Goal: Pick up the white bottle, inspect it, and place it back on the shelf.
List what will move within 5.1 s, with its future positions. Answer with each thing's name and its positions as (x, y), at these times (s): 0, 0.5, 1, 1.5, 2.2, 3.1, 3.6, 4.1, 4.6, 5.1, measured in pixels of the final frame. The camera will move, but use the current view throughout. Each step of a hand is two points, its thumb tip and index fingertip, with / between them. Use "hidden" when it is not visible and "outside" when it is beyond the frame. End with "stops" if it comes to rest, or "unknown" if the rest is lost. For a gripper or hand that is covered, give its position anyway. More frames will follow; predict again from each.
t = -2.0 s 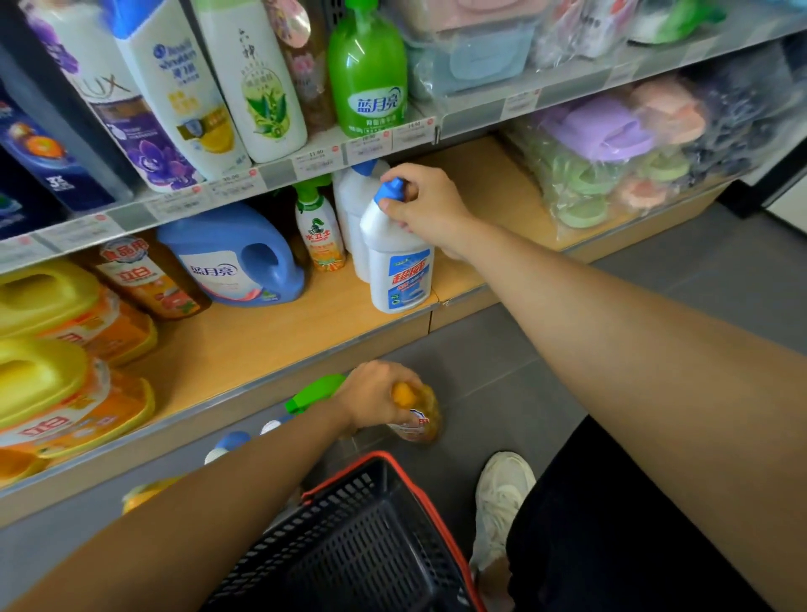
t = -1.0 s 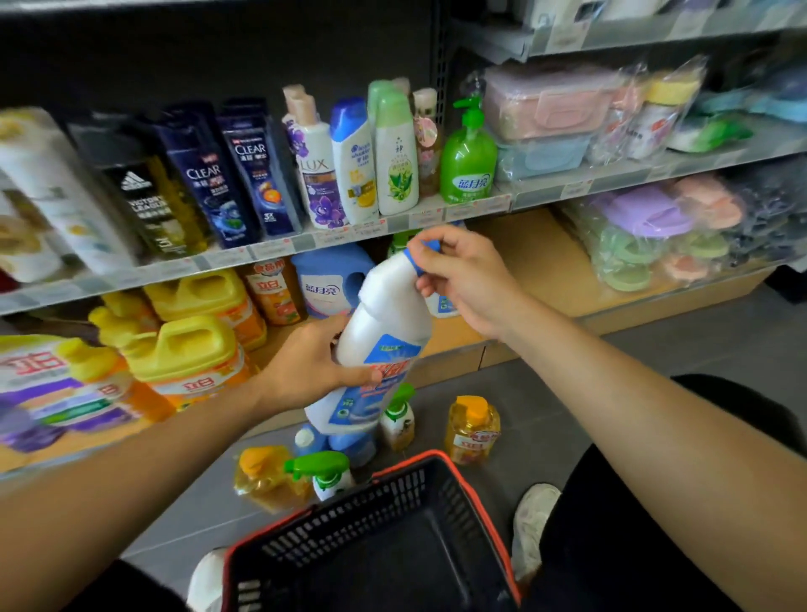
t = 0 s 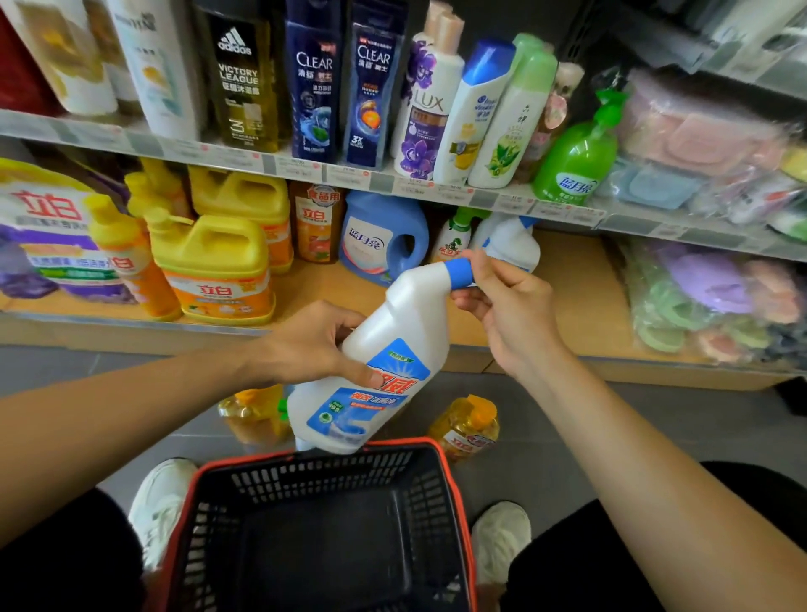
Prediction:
white toilet cleaner bottle with blue cap: (378, 362) (387, 292) (407, 291) (405, 344) (418, 285) (391, 252) (360, 256) (445, 289) (491, 338) (453, 364)
left hand: (381, 382)/(387, 351) (386, 306)/(388, 283) (363, 300)/(339, 315) (387, 380)/(409, 298) (390, 333)/(377, 258) (378, 269)/(366, 237) (341, 278)/(338, 261) (389, 355)/(385, 347) (390, 334)/(390, 328) (455, 276)/(445, 241)
right hand: (474, 258)/(462, 256) (404, 359)/(407, 320) (436, 330)/(456, 284) (415, 346)/(433, 293) (415, 325)/(441, 242) (399, 379)/(402, 338) (405, 345)/(404, 323) (505, 275)/(504, 260) (486, 309)/(489, 286) (453, 359)/(460, 340)

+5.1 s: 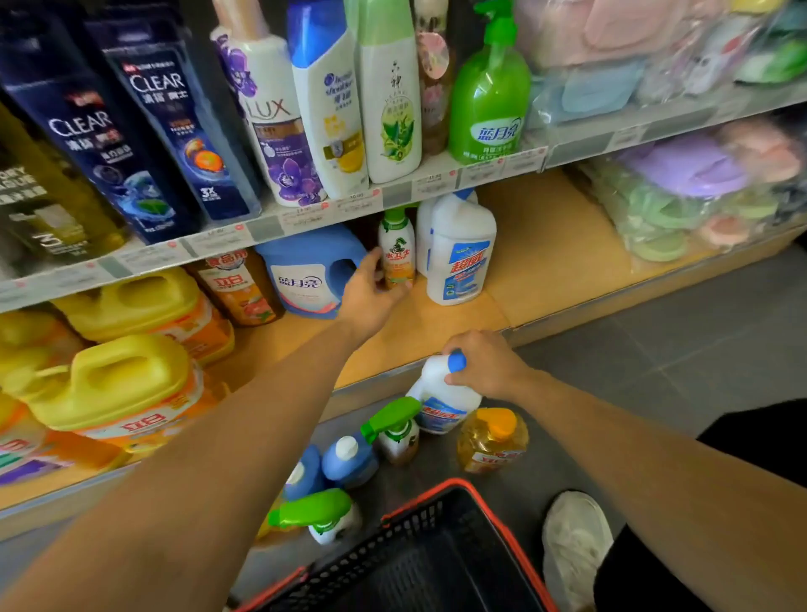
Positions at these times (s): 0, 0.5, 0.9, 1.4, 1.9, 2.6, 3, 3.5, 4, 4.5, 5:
white toilet cleaner bottle with blue cap: (444, 394) (463, 378) (465, 381) (467, 386) (438, 515) stops
white and orange spray bottle with green trigger: (397, 246) (411, 242) (409, 249) (399, 286) (365, 371) (241, 538) (223, 449) (214, 464) (230, 438) (185, 488) (211, 456)
left hand: (410, 285)/(385, 250) (423, 264)/(392, 231) (433, 269)/(389, 245) (410, 301)/(380, 277) (358, 358)/(347, 313) (242, 426)/(234, 389) (140, 311)/(158, 296) (165, 301)/(249, 301) (189, 295)/(239, 313) (192, 295)/(247, 290) (205, 297)/(247, 311)
right hand: (445, 378)/(445, 350) (458, 375)/(463, 353) (460, 375)/(463, 355) (447, 373)/(459, 335) (377, 406)/(382, 342) (334, 494)/(325, 384) (323, 448)/(334, 356) (329, 416)/(303, 397) (307, 450)/(314, 377) (307, 454)/(273, 420) (307, 446)/(306, 371)

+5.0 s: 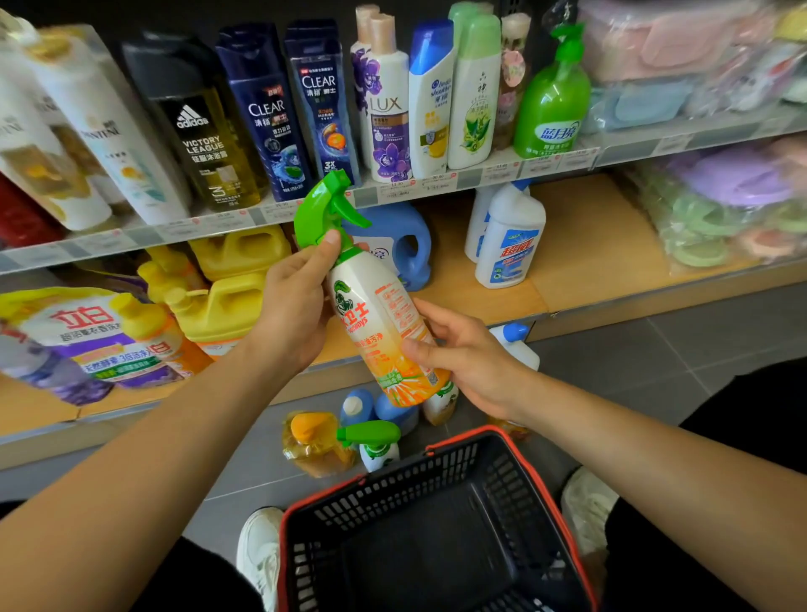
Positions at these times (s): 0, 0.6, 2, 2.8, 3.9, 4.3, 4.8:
white and orange spray bottle with green trigger: (375, 307) (368, 305) (376, 302) (405, 333) (390, 369) (405, 362) (402, 343)
left hand: (337, 234)/(365, 246) (328, 223)/(358, 229) (321, 225)/(328, 232) (407, 288)/(414, 231) (401, 342)/(406, 297) (411, 336)/(410, 295) (404, 320)/(406, 280)
right hand: (402, 344)/(395, 302) (398, 356)/(379, 319) (417, 334)/(402, 295) (391, 361)/(394, 289) (418, 322)/(415, 284) (429, 298)/(426, 294) (433, 295)/(428, 270)

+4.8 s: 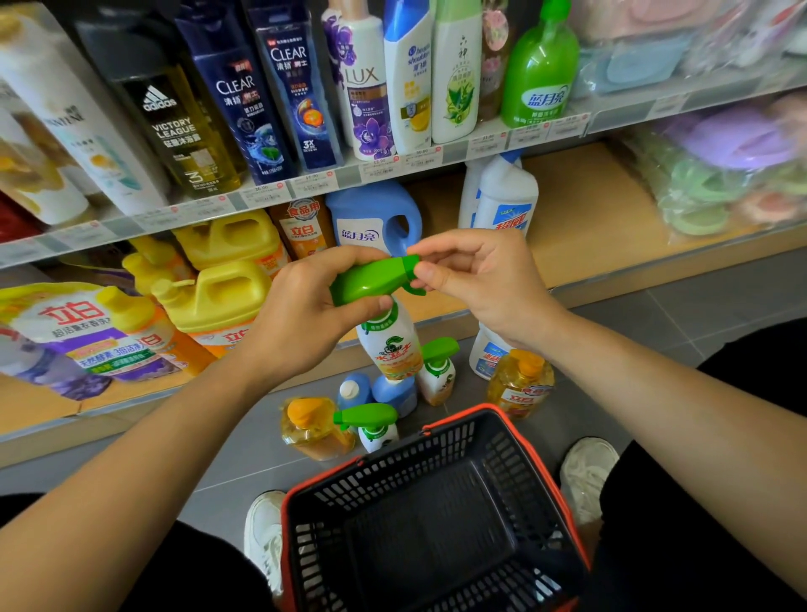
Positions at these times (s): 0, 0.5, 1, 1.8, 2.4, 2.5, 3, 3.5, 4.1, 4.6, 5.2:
white and orange spray bottle with green trigger: (387, 324) (384, 296) (361, 277) (372, 247) (395, 323) (398, 318) (410, 323) (381, 298) (377, 278) (359, 280) (431, 305)
left hand: (388, 300)/(388, 260) (329, 235)/(327, 206) (313, 230)/(289, 200) (350, 253)/(330, 232) (409, 367)/(405, 277) (411, 358)/(405, 275) (417, 361)/(411, 277) (397, 324)/(375, 251) (381, 283)/(326, 205) (337, 261)/(309, 241) (383, 378)/(388, 369)
right hand: (417, 274)/(410, 248) (423, 344)/(407, 279) (402, 331)/(403, 293) (412, 316)/(430, 255) (407, 323)/(409, 261) (406, 321)/(410, 257) (417, 278)/(416, 270) (427, 290)/(403, 271) (432, 347)/(424, 307) (431, 358)/(426, 317) (471, 257)/(460, 243)

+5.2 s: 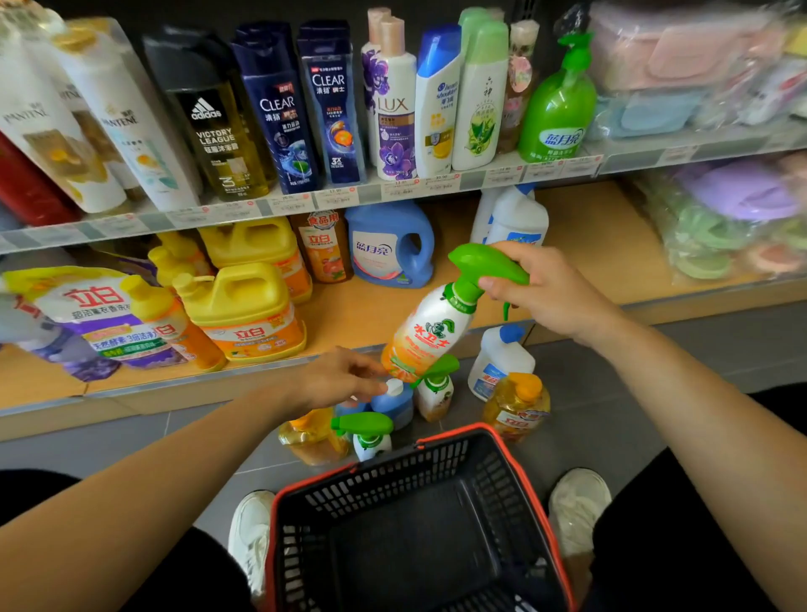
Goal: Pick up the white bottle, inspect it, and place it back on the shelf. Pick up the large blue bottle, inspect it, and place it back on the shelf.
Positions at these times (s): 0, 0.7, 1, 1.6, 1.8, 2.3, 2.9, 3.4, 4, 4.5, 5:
white and orange spray bottle with green trigger: (438, 322) (469, 404) (474, 411) (485, 418) stops
white toilet cleaner bottle with blue cap: (516, 226) (516, 226) (516, 226) (516, 226) (504, 239) (506, 252) (461, 266) (419, 301) (411, 329) (406, 312) (400, 348)
left hand: (384, 388)/(390, 380) (415, 374)/(414, 355) (426, 378)/(422, 360) (438, 370)/(434, 347) (436, 362)/(433, 341) (437, 363)/(435, 343) (429, 323)/(421, 299) (417, 339)/(426, 299) (398, 370)/(391, 315) (387, 351)/(375, 298) (402, 371)/(404, 334)
right hand: (479, 279)/(470, 266) (474, 402)/(474, 386) (477, 407)/(492, 399) (525, 260)/(545, 233) (518, 256)/(534, 211) (502, 265)/(532, 236) (465, 290)/(467, 243) (451, 317)/(441, 260) (455, 318)/(449, 285) (464, 275)/(456, 277) (467, 283)/(458, 248)

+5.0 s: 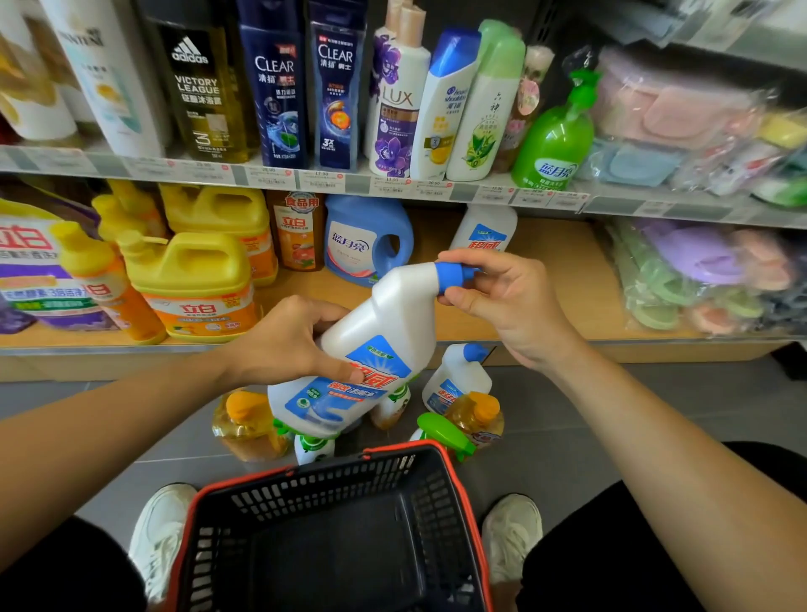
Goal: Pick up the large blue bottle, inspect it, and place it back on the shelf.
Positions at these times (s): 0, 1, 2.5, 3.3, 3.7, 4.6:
white toilet cleaner bottle with blue cap: (366, 353) (373, 306) (394, 345) (387, 332) (367, 298) (382, 303)
left hand: (362, 377)/(370, 338) (370, 328)/(372, 300) (367, 374)/(363, 309) (376, 356)/(377, 285) (365, 333)/(357, 257) (383, 342)/(377, 260)
right hand: (445, 295)/(443, 258) (408, 362)/(401, 324) (410, 355)/(419, 278) (413, 347)/(424, 262) (436, 308)/(438, 281) (425, 297)/(410, 263)

